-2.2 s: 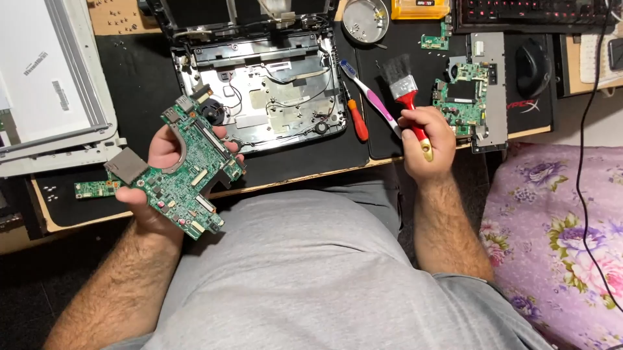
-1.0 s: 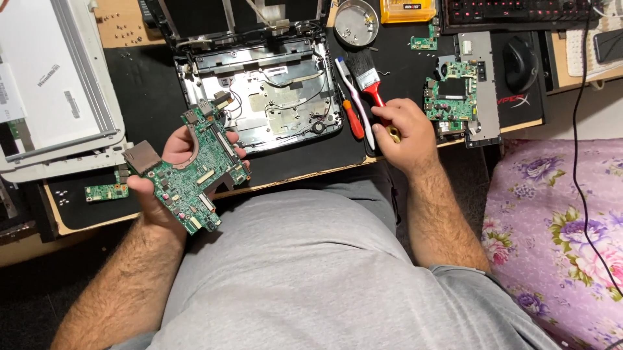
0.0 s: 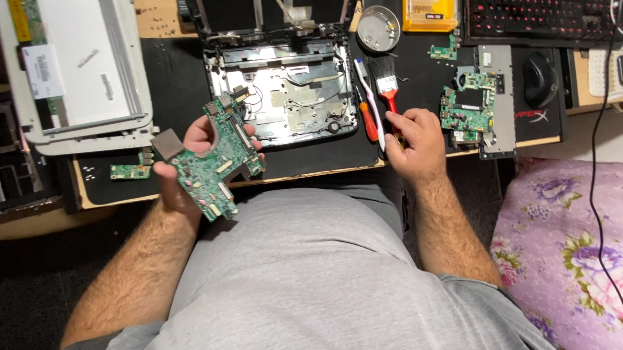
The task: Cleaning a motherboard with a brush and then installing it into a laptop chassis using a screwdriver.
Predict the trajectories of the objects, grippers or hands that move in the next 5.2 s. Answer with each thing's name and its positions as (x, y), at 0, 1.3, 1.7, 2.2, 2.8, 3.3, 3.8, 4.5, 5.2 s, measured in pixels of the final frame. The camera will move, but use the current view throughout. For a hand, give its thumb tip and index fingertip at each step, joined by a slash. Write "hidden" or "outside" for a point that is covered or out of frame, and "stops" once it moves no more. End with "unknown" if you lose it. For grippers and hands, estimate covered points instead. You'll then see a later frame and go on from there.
green motherboard with curved cutout: (214, 163) (272, 164) (299, 163) (323, 155) (317, 159) (316, 161) (306, 127) (270, 112) (265, 108)
left hand: (162, 172)/(226, 115) (271, 218)/(203, 104) (283, 218)/(234, 110) (263, 121)/(261, 92) (237, 105)/(239, 106) (236, 108)/(237, 109) (226, 110)/(229, 111) (222, 108)/(215, 112) (224, 110)/(218, 110)
right hand: (392, 135)/(389, 115) (291, 211)/(288, 153) (310, 209)/(310, 151) (329, 206)/(334, 151) (333, 207)/(330, 159) (333, 211)/(328, 160) (314, 182)/(312, 123) (280, 151)/(274, 99) (275, 148)/(272, 99)

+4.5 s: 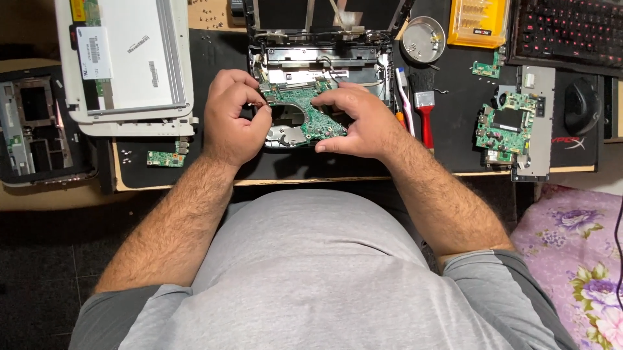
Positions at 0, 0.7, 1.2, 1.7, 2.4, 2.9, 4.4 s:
green motherboard with curved cutout: (310, 115) (306, 110) (309, 109) (309, 102) (304, 92) (303, 85) (297, 97)
left hand: (264, 105)/(258, 109) (266, 109)/(261, 108) (256, 116)/(266, 113) (255, 68)/(262, 52) (247, 43)/(252, 43) (250, 44)/(254, 46) (241, 60)/(253, 47)
right hand: (316, 154)/(315, 102) (311, 151)/(314, 102) (316, 154)/(316, 106) (314, 146)/(316, 100) (320, 133)/(316, 96) (313, 132)/(317, 92) (310, 132)/(304, 102)

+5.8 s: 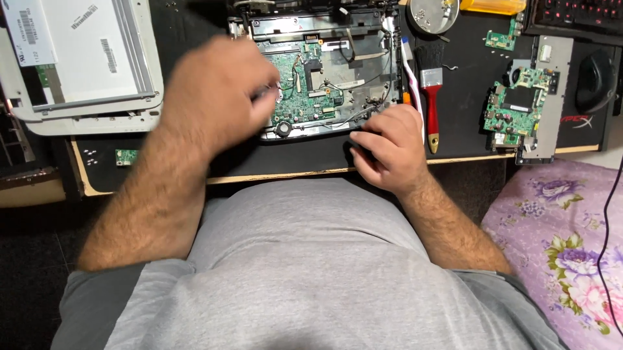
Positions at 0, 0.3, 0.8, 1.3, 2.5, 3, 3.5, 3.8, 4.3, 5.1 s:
red-handled paintbrush: (431, 88) (431, 88) (431, 88) (431, 88) (431, 88) (431, 88) (428, 95) (456, 102) stops
orange and red screwdriver: (407, 98) (407, 98) (407, 98) (407, 98) (407, 98) (407, 98) (407, 98) (407, 98) (404, 108) (408, 174)
left hand: (272, 95)/(268, 83) (287, 130)/(276, 132) (281, 127)/(275, 132) (283, 129)/(277, 129) (291, 147)/(284, 126) (286, 154)/(276, 148) (283, 153)/(273, 151) (284, 152)/(274, 150) (281, 153)/(271, 150) (307, 178)/(306, 172)
right hand: (353, 143)/(353, 135) (350, 146)/(351, 134) (352, 146)/(353, 137) (352, 146)/(354, 136) (368, 146)/(368, 138) (424, 123)/(429, 109) (423, 134)/(434, 124) (441, 139)/(451, 134) (397, 131)/(405, 109) (422, 190)/(427, 176)

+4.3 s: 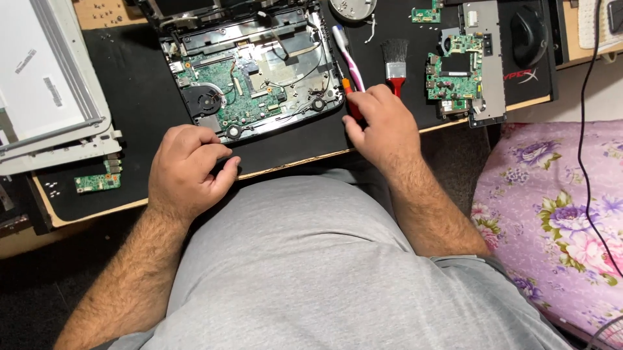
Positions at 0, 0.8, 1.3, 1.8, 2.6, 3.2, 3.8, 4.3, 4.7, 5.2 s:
orange and red screwdriver: (349, 95) (354, 151) (321, 184) (316, 180) (319, 138) (318, 137) (322, 136) (326, 136) (335, 135) (329, 114)
left hand: (237, 155)/(227, 154) (256, 171)/(254, 165) (290, 182)/(278, 180) (291, 178)/(289, 168) (224, 135)/(216, 132) (230, 147)/(222, 149) stops
right hand: (349, 117)/(350, 95) (368, 163)/(372, 150) (340, 193)/(341, 181) (330, 191)/(331, 180) (313, 139)/(318, 132) (310, 139)/(316, 134) (313, 138)/(319, 133) (313, 136)/(322, 134) (311, 132)/(329, 133) (310, 110)/(325, 114)

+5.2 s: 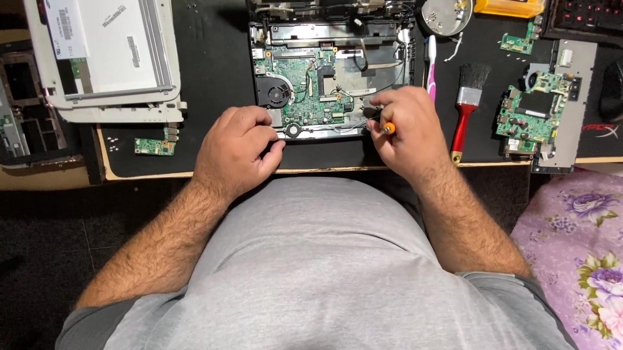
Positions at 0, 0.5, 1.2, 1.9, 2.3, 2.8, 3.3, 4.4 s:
green motherboard with curved cutout: (309, 88) (306, 88) (305, 85) (309, 75) (340, 84) (410, 111) (392, 108) (382, 115)
orange and red screwdriver: (388, 127) (357, 106) (362, 102) (379, 88) (422, 83) (497, 133) (452, 142) (477, 159)
left hand: (279, 138)/(272, 140) (277, 138)/(269, 139) (278, 135)/(269, 134) (277, 137)/(267, 138) (277, 136)/(269, 134) (277, 136)/(270, 131) (280, 135)/(271, 129) (156, 4)/(181, 22)
right hand: (369, 119)/(385, 128) (356, 110)/(360, 106) (350, 122)/(359, 107) (349, 115)/(373, 94) (394, 109)/(415, 92) (444, 151)/(485, 141) (413, 144)/(442, 145) (436, 148)/(464, 158)

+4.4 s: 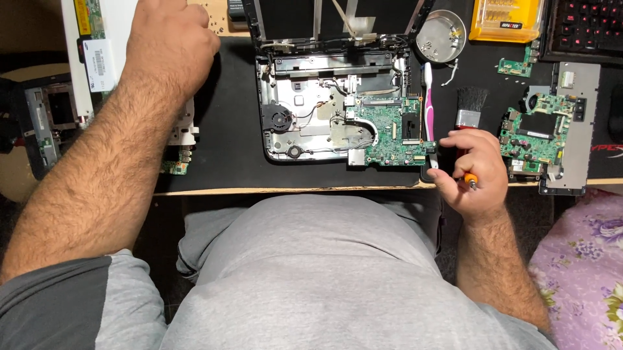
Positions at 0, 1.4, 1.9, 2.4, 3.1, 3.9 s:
orange and red screwdriver: (470, 180) (374, 98) (339, 81) (343, 84) (335, 99) (330, 120)
left hand: (173, 43)/(194, 56) (314, 89)/(312, 88) (308, 84)/(309, 87) (313, 88)/(311, 93) (311, 96)/(311, 100) (310, 110)/(310, 113)
right hand: (430, 168)/(458, 179) (364, 106)/(386, 103) (355, 93)/(376, 72) (353, 98)/(373, 86) (349, 112)/(369, 101) (335, 133)/(362, 122)

